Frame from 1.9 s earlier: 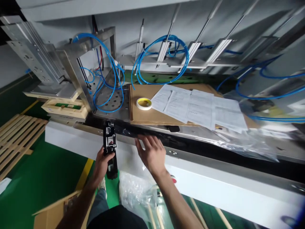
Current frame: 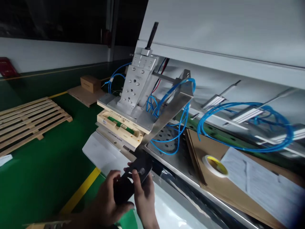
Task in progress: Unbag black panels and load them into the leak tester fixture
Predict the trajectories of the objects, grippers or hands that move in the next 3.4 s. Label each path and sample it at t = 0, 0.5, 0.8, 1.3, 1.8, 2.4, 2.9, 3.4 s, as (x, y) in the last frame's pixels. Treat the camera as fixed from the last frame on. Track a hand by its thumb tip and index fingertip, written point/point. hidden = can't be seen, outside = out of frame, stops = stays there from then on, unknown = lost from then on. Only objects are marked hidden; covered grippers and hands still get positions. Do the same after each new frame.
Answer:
black plastic panel: (131, 180) (113, 159) (117, 145) (122, 123) (121, 123) (117, 123) (110, 120) (110, 120)
left hand: (124, 194)/(121, 173) (118, 167)/(116, 163) (113, 156)/(112, 154) (107, 186)/(108, 182) (104, 164)/(105, 163) (111, 125)/(110, 117) (129, 222)/(139, 216) outside/(142, 223)
right hand: (134, 168)/(132, 163) (108, 174)/(119, 148) (117, 147)/(120, 135) (119, 122)/(125, 118) (118, 126)/(124, 119) (121, 140)/(127, 129) outside outside

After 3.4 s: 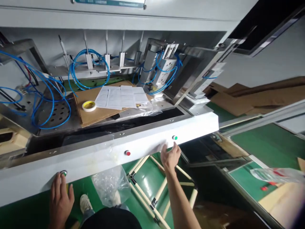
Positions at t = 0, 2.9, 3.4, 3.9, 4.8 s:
left hand: (71, 184)/(63, 175) outside unknown
right hand: (164, 144)/(170, 141) outside unknown

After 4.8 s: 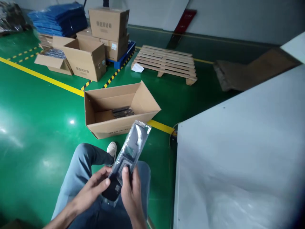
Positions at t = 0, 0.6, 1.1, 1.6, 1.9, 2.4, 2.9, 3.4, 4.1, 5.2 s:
black panel in clear bag: (126, 162) (130, 201) (123, 201) (112, 198) (102, 171) (95, 155) (90, 163) (87, 160) (88, 152) (117, 170)
left hand: (112, 178)/(117, 176) (111, 217)/(113, 194) (113, 214)/(110, 213) (105, 206)/(104, 213) (93, 176)/(94, 188) (89, 173)/(91, 176) (82, 161)/(89, 167) (80, 163)/(87, 166) (83, 172)/(86, 176) (108, 212)/(106, 204)
right hand: (124, 169)/(125, 159) (141, 190)/(123, 174) (129, 196)/(126, 180) unknown

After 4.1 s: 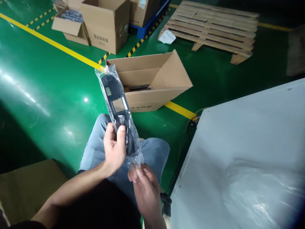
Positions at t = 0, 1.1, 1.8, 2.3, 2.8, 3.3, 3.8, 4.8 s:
black panel in clear bag: (119, 114) (149, 134) (158, 156) (157, 149) (154, 143) (142, 132) (133, 120) (122, 120)
left hand: (122, 126)/(121, 131) (144, 159)/(140, 154) (141, 169)/(139, 166) (139, 165)/(134, 164) (140, 161)/(136, 157) (135, 151)/(130, 150) (131, 139)/(125, 143) (118, 124)/(119, 131)
right hand: (138, 164)/(135, 173) (155, 156)/(150, 150) (191, 147)/(186, 144) (196, 144)/(191, 143) (169, 147)/(163, 146) (147, 152)/(146, 147) (139, 154)/(141, 145) (139, 160)/(137, 146)

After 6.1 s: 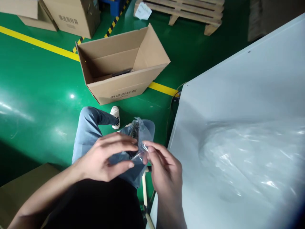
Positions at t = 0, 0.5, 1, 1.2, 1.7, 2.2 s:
black panel in clear bag: (136, 139) (136, 141) (136, 143) (135, 143) (137, 140) (146, 132)
left hand: (130, 159)/(138, 148) (130, 159)/(137, 157) (135, 159)/(141, 156) (131, 152)/(135, 150) (129, 150)/(131, 149) (128, 153)/(131, 153)
right hand: (149, 145)/(142, 142) (148, 145)/(142, 141) (140, 159)/(141, 159) (143, 162)/(142, 160) (138, 157)/(144, 149) (163, 157)/(152, 151)

